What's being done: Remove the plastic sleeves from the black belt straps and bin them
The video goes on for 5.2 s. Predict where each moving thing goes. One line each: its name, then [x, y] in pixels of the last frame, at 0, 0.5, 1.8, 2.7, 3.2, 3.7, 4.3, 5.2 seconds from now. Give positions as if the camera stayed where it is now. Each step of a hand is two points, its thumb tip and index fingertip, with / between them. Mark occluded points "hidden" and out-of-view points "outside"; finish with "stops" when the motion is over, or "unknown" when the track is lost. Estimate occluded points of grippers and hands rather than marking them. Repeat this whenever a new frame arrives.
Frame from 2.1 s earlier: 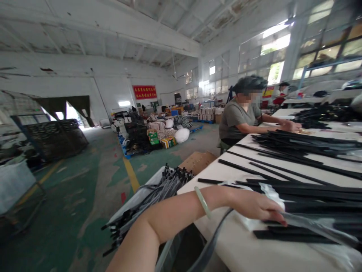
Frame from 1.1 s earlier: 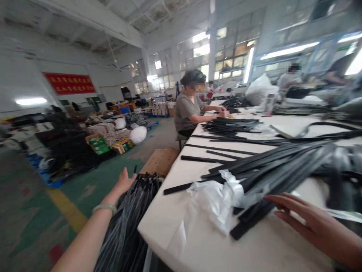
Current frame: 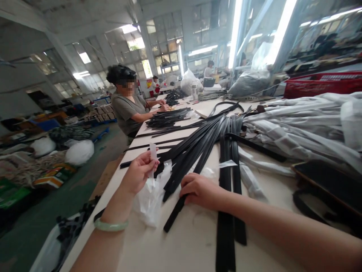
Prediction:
black belt strap: hidden [206, 165] [198, 180] [199, 167] [194, 169] [193, 174] [191, 166] [193, 172]
clear plastic sleeve: [153, 162] [164, 177] [177, 185] [168, 183] [163, 179] [160, 185] [160, 179] [160, 184]
left hand: [160, 160]/[158, 152] [174, 173]/[169, 178] [183, 182]/[185, 184] [170, 171]/[171, 174] [167, 171]/[172, 163] [183, 181]/[191, 167] [170, 172]/[181, 157] [188, 177]/[191, 160]
right hand: [183, 201]/[180, 199] [199, 162]/[199, 165] [191, 182]/[198, 183] [203, 170]/[209, 173] [204, 171]/[204, 170] [200, 178]/[196, 179] [196, 170]/[189, 164] [194, 174]/[196, 171]

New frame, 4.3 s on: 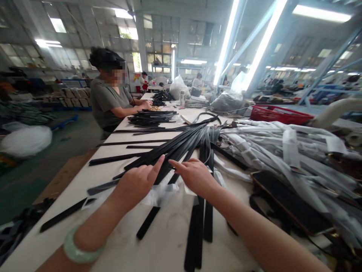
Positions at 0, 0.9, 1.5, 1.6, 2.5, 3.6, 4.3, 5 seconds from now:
black belt strap: [173, 169] [173, 176] [172, 179] [173, 177] [165, 176] [150, 187] [160, 162] [175, 165]
clear plastic sleeve: [139, 181] [137, 187] [135, 185] [141, 186] [125, 187] [128, 190] [160, 162] [151, 167]
left hand: [150, 174]/[164, 160] [168, 180]/[173, 164] [158, 182]/[166, 168] [157, 183]/[167, 169] [146, 182]/[144, 184] [159, 188]/[160, 190] [128, 186]/[128, 184] [79, 173]/[75, 161]
right hand: [176, 174]/[170, 167] [174, 177]/[176, 175] [175, 177]/[180, 173] [175, 176]/[180, 172] [171, 177]/[176, 178] [167, 185]/[165, 174] [200, 157]/[199, 158] [189, 165]/[187, 168]

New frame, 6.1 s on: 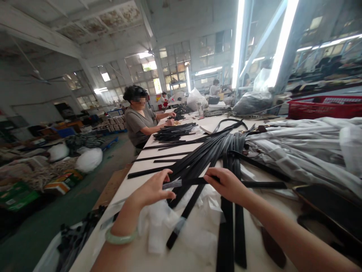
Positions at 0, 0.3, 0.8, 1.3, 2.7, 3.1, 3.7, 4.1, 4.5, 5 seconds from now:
black belt strap: [189, 182] [188, 174] [193, 179] [192, 185] [181, 188] [167, 190] outside hidden hidden hidden
clear plastic sleeve: [161, 187] [163, 175] [176, 176] [171, 183] [176, 187] [167, 190] outside hidden hidden hidden
clear plastic sleeve: hidden hidden hidden hidden hidden hidden hidden hidden [194, 208] [194, 182]
left hand: [177, 195]/[174, 178] [174, 180]/[165, 181] [187, 176]/[176, 174] [190, 193]/[178, 184] [203, 192]/[193, 185] [176, 192]/[168, 192] outside [86, 218]/[79, 207] [194, 197]/[195, 186] [185, 184]/[180, 185]
right hand: [205, 176]/[209, 183] [206, 178]/[198, 171] [204, 178]/[200, 171] [201, 187]/[204, 191] [199, 195]/[198, 195] unknown

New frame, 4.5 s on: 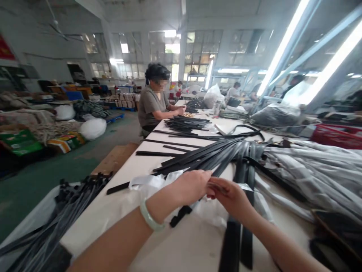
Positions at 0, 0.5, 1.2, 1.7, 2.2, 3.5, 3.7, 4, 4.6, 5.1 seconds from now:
black belt strap: [187, 209] [187, 209] [187, 209] [212, 182] [226, 167] [213, 181] [216, 179] [217, 179] [209, 179] [207, 183]
clear plastic sleeve: [206, 198] [210, 174] [199, 176] [191, 177] [186, 170] [184, 178] [186, 176] [187, 172] [174, 168] [180, 171]
left hand: [210, 189]/[211, 178] [200, 174]/[193, 173] [198, 175]/[201, 167] [191, 168]/[193, 159] [188, 165]/[189, 155] [199, 179]/[206, 168] [194, 184]/[196, 164] [193, 168]/[187, 172] [189, 165]/[187, 172] [189, 170]/[190, 173]
right hand: [209, 188]/[203, 184] [222, 168]/[223, 176] [210, 181]/[206, 183] [213, 182]/[210, 185] [231, 170]/[226, 171] [214, 181]/[216, 186] [219, 178]/[220, 184] [221, 178]/[222, 187] [214, 184]/[213, 188] [212, 186]/[214, 194]

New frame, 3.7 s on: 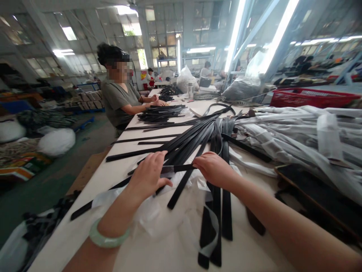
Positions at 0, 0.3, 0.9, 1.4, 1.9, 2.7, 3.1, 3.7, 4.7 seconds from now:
black belt strap: [191, 167] [191, 168] [185, 170] [183, 175] [186, 173] [183, 172] [186, 169] [186, 180] [186, 174]
clear plastic sleeve: [161, 174] [160, 169] [144, 170] [152, 171] [157, 171] [162, 169] [151, 170] [144, 178] [147, 175]
left hand: [171, 178]/[169, 157] [167, 163]/[161, 169] [160, 162]/[159, 169] [161, 166]/[163, 170] [175, 170]/[175, 173] [167, 173]/[167, 153] [178, 175]/[164, 175] [185, 178]/[172, 179] [186, 179]/[176, 176]
right hand: [195, 165]/[197, 170] [194, 166]/[197, 175] [188, 174]/[190, 178] [186, 178]/[190, 184] [183, 175]/[183, 175] [185, 172]/[187, 176] [191, 172]/[195, 176] [189, 176]/[192, 183] [186, 181]/[191, 184]

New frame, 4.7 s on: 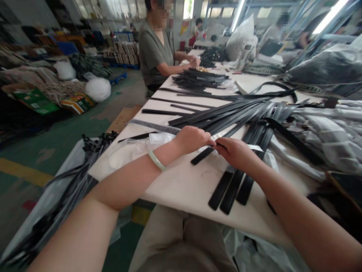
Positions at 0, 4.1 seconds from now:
left hand: [216, 147]/[204, 142] [77, 172]/[75, 156]
right hand: [215, 148]/[217, 153] [196, 202]/[192, 182]

